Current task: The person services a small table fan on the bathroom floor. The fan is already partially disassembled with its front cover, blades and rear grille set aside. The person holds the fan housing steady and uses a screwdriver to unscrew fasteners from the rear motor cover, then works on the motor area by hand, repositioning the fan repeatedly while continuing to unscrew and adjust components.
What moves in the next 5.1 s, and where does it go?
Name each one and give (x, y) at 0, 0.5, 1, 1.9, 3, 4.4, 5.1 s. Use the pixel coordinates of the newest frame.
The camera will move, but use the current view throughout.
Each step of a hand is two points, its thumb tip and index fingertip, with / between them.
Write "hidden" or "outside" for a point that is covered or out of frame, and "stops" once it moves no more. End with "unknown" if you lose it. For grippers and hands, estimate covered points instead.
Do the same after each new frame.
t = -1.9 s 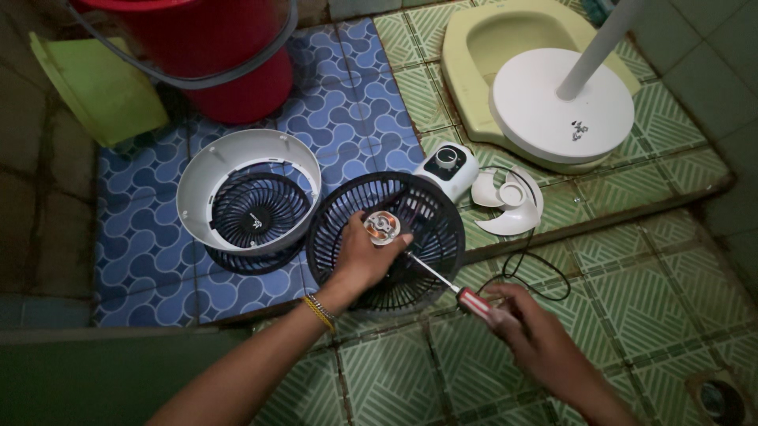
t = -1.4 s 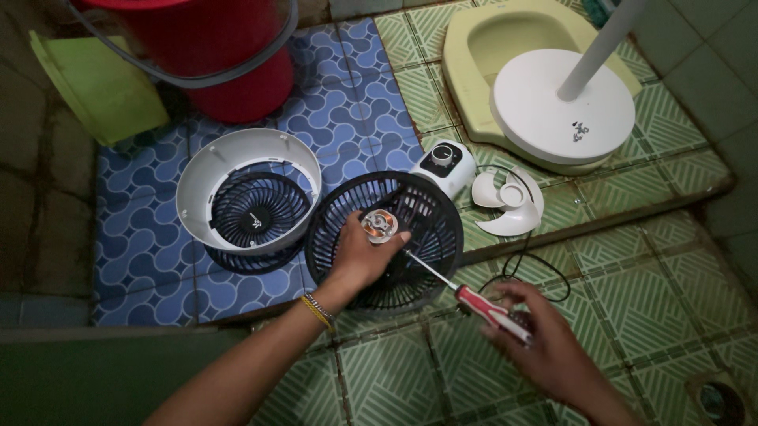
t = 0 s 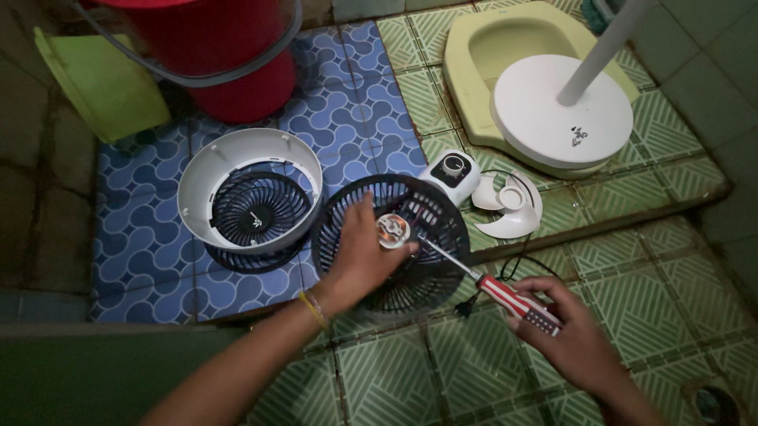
red and white handled screwdriver: (494, 289) (494, 284) (527, 272) (441, 347) (448, 348) stops
small silver screw: hidden hidden hidden hidden (442, 210) hidden (625, 188)
left hand: (413, 248)/(371, 193) (421, 254)/(431, 231) (415, 240)/(414, 229) (422, 229)/(427, 210) (424, 237)/(423, 195) (411, 259)/(404, 222) (405, 273)/(383, 225)
right hand: (512, 322)/(518, 292) (511, 317)/(516, 290) (548, 301)/(542, 283) (445, 368)/(440, 350) (457, 209)/(455, 205) (631, 179)/(634, 179) (648, 178)/(660, 170)

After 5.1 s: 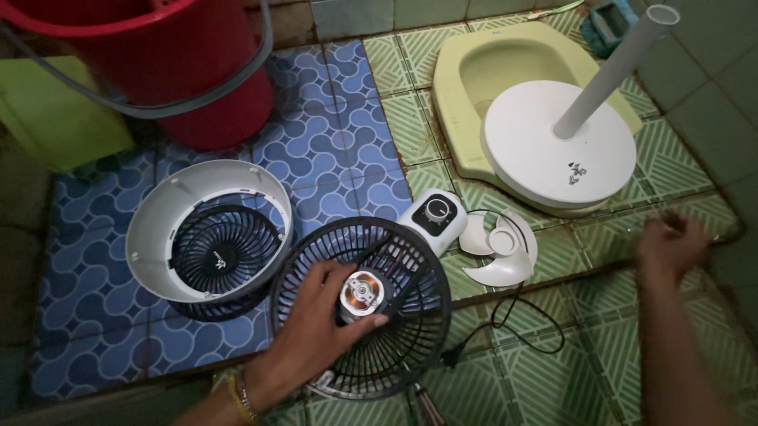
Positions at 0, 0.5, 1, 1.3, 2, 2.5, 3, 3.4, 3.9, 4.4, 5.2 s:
table fan body with black grille and motor: (365, 299) (368, 291) (360, 278) (355, 279) (352, 293) (353, 307) (357, 315) (356, 316) (353, 302) (355, 296) (355, 294)
red and white handled screwdriver: (429, 407) (428, 402) (458, 402) (532, 396) (340, 425) outside outside hidden hidden outside outside
left hand: (380, 325)/(358, 268) (380, 326)/(360, 259) (364, 308)/(357, 247) (351, 310)/(352, 251) (346, 323)/(351, 269) (351, 347)/(355, 286) (351, 361)/(359, 299) (349, 361)/(359, 300) (347, 342)/(351, 279) (350, 329)/(354, 270) (353, 326)/(357, 267)
right hand: (652, 214)/(665, 205) (432, 402)/(427, 379) (478, 393)/(472, 376) (574, 355)/(582, 327) (446, 275)/(464, 244) (407, 317)/(417, 280) (415, 334)/(423, 299) (415, 337)/(423, 303) (451, 311)/(466, 279) (465, 390)/(465, 374) (452, 377)/(459, 366)

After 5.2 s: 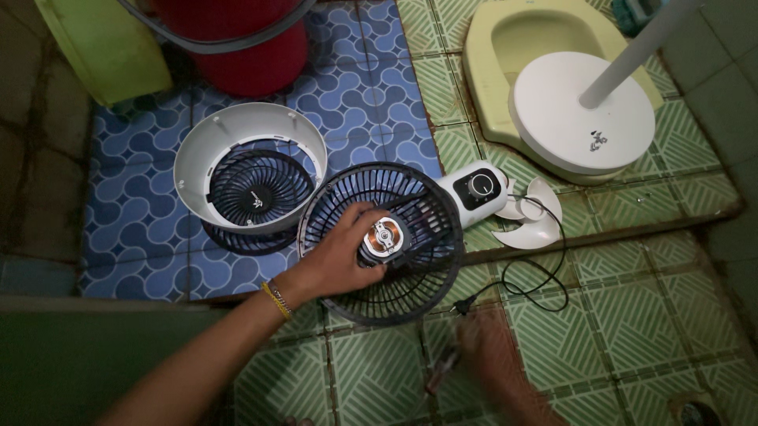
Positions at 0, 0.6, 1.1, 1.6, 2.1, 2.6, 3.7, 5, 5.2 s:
table fan body with black grille and motor: (384, 240) (389, 242) (393, 244) (394, 246) (395, 249) (400, 260) (397, 251) (391, 229) (386, 227)
white fan blade propeller: (529, 214) (529, 214) (529, 214) (529, 214) (529, 214) (529, 214) (529, 214) (551, 239) (563, 226)
left hand: (380, 269)/(387, 214) (388, 276)/(390, 217) (392, 278)/(392, 217) (395, 279)/(396, 219) (393, 285)/(402, 230) (391, 297)/(413, 248) (388, 286)/(406, 232) (374, 250)/(394, 203) (368, 249)/(392, 202)
right hand: (460, 328)/(467, 319) (397, 291)/(410, 258) (401, 283)/(418, 261) (406, 284)/(423, 260) (429, 290)/(433, 259) (427, 241)/(414, 223) (423, 226)/(415, 210) (553, 254)/(552, 254) (564, 243)/(566, 240)

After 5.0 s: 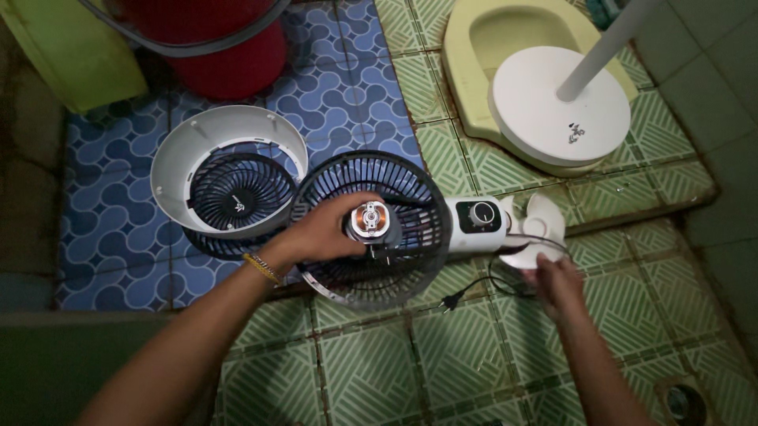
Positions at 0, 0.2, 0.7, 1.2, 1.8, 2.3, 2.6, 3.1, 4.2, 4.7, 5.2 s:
table fan body with black grille and motor: (377, 228) (371, 226) (369, 220) (369, 232) (366, 227) (363, 224) (367, 223) (370, 223) (384, 216) stops
red and white handled screwdriver: hidden hidden hidden hidden (465, 410) (504, 268) (477, 291) (476, 317) (426, 246) (430, 241) (427, 237)
white fan blade propeller: (534, 232) (545, 219) (529, 199) stops
left hand: (360, 250)/(379, 202) (354, 249)/(376, 201) (351, 241)/(377, 198) (347, 255)/(379, 215) (341, 245)/(377, 211) (334, 237)/(379, 212) (353, 243)/(386, 213) (376, 238)/(377, 199) (403, 228)/(399, 191) (404, 227)/(402, 190) (405, 230)/(405, 190)
right hand: (539, 247)/(538, 247) (549, 235)/(551, 232) (516, 239)/(513, 258) (459, 384)/(471, 395) (466, 397)/(473, 394) (513, 280)/(495, 270) (477, 293)/(467, 289) (483, 312)/(465, 313) (429, 264)/(435, 240) (434, 254)/(444, 234) (426, 244)/(449, 233)

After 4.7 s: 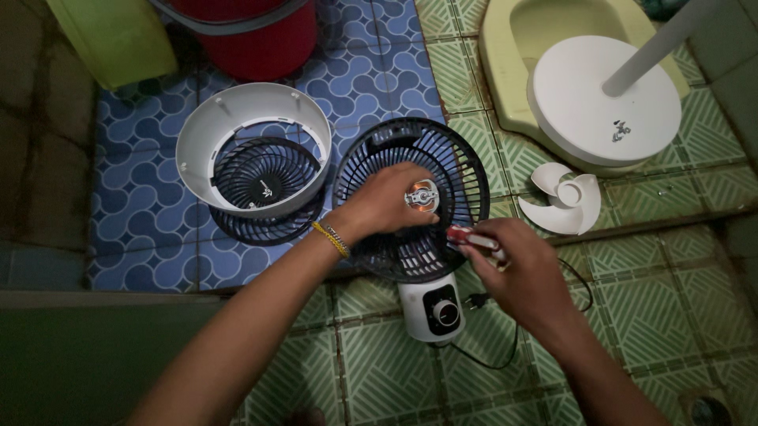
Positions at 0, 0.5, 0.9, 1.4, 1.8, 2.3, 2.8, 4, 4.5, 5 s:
red and white handled screwdriver: (463, 238) (460, 234) (446, 238) (453, 234) (448, 232) (448, 232) (451, 233) (458, 240) (459, 242) (457, 247)
left hand: (432, 221)/(431, 182) (433, 224)/(434, 183) (432, 227)/(437, 186) (430, 224)/(434, 185) (431, 224)/(433, 183) (431, 223)/(433, 182) (431, 223)/(433, 181) (416, 239)/(423, 173) (407, 233)/(417, 180) (398, 239)/(408, 195)
right hand: (464, 251)/(476, 232) (457, 241)/(481, 230) (447, 255)/(444, 233) (454, 244)/(464, 228) (459, 245)/(456, 229) (445, 246)/(453, 226) (454, 236)/(466, 223) (460, 253)/(477, 223) (467, 251)/(479, 226) (466, 267)/(473, 228)

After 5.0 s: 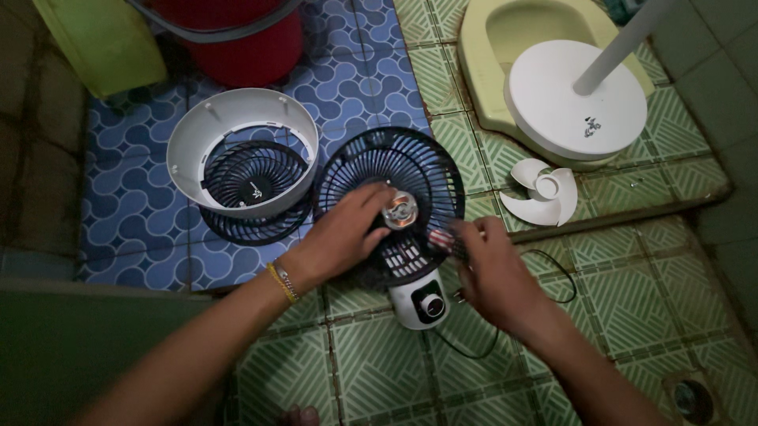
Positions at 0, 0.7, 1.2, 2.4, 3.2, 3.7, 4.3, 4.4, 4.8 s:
red and white handled screwdriver: (442, 240) (445, 247) (440, 240) (449, 234) (472, 241) (428, 233) (425, 233) (425, 233) (416, 236)
left hand: (385, 235)/(393, 192) (388, 242)/(397, 233) (379, 235)/(398, 214) (389, 241)/(392, 229) (389, 237)/(386, 233) (384, 224)/(384, 215) (380, 226)/(366, 226) (381, 226)/(367, 226) (383, 226)/(382, 220)
right hand: (451, 258)/(456, 221) (454, 261)/(466, 237) (446, 260)/(453, 230) (460, 252)/(467, 233) (490, 249)/(501, 237) (443, 245)/(449, 230) (440, 243)/(446, 229) (441, 243)/(446, 229) (425, 256)/(425, 237)

